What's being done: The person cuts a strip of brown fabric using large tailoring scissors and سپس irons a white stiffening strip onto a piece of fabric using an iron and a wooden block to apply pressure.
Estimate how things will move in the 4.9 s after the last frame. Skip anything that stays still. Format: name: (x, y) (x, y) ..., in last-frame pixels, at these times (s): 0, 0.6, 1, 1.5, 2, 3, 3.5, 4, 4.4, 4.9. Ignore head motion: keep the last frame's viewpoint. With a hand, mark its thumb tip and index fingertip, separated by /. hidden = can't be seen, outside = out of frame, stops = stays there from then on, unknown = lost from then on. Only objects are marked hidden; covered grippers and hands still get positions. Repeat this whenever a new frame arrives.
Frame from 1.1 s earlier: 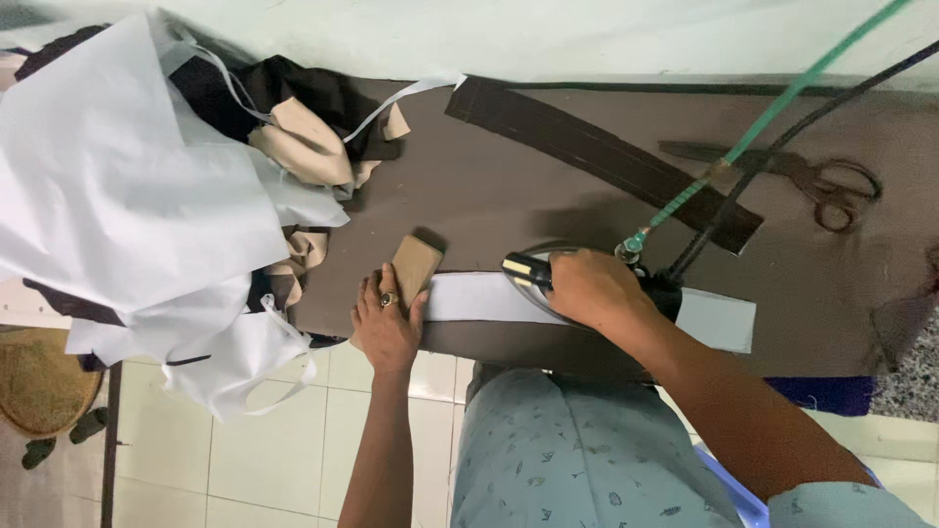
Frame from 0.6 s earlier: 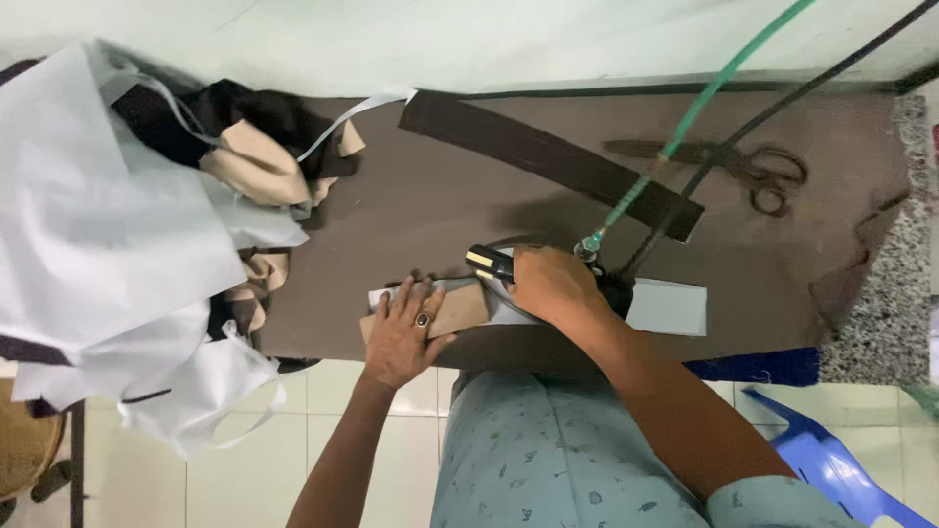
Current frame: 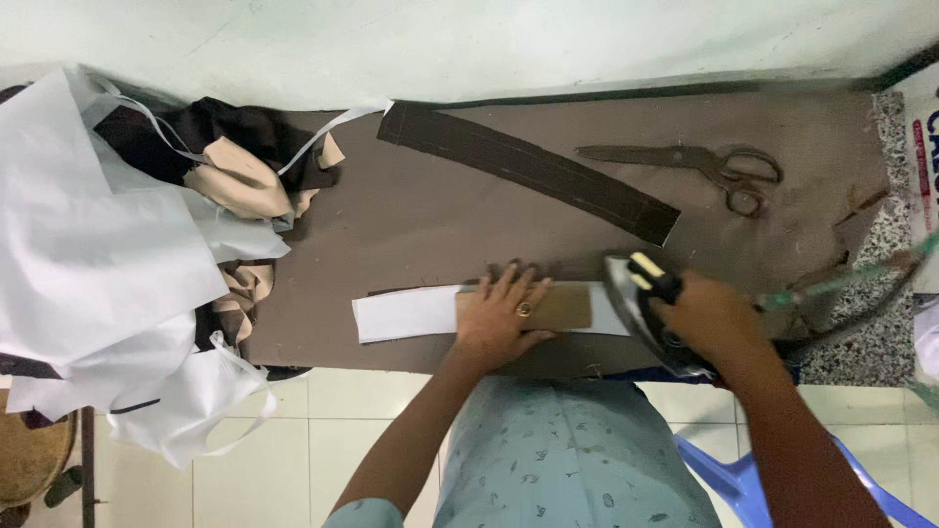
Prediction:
black steam iron: (663, 314) (719, 322) (620, 321) (488, 314) (409, 312) (646, 315) (889, 199) (852, 225) (832, 232) (832, 232)
wooden pressing block: (525, 308) (577, 319) (396, 299) (331, 301) (292, 299) (501, 309) (690, 314) (460, 301) (298, 271) (281, 285)
left hand: (549, 335)/(549, 280) (590, 344)/(596, 294) (424, 313)/(391, 272) (361, 308)/(319, 284) (325, 310)/(285, 290) (525, 335)/(531, 293) (701, 347)/(726, 304) (472, 318)/(445, 278) (324, 286)/(294, 259) (567, 351)/(567, 297)
right hand: (654, 300)/(676, 305) (706, 304)/(737, 309) (585, 352)/(591, 335) (429, 326)/(452, 332) (360, 329)/(373, 337) (640, 304)/(666, 307) (883, 220)/(922, 229) (854, 241)/(871, 239) (679, 312)/(692, 305) (653, 299)/(652, 286)

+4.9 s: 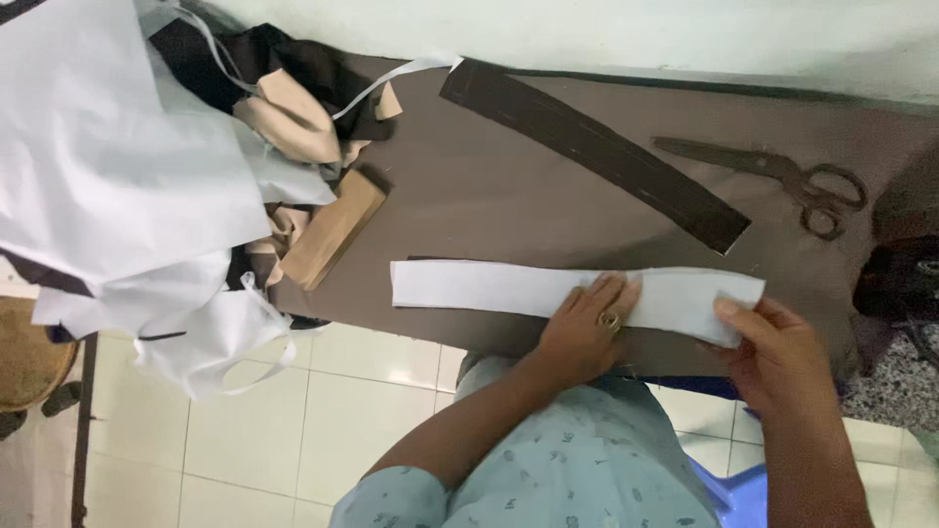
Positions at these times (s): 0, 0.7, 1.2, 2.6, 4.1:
brown fabric strip with white stiffening: (575, 290) (470, 213) (489, 227) (511, 259) (503, 259)
large tailoring scissors: (781, 169) (781, 169) (767, 169) (597, 348) (560, 314)
left hand: (618, 347)/(631, 292) (403, 123)/(381, 140) (577, 329)/(557, 335) (549, 322)/(537, 303) (529, 332)/(536, 321)
right hand: (724, 308)/(722, 295) (602, 344)/(604, 338) (807, 236)/(811, 170) (594, 381)/(595, 371) (543, 325)/(548, 312)

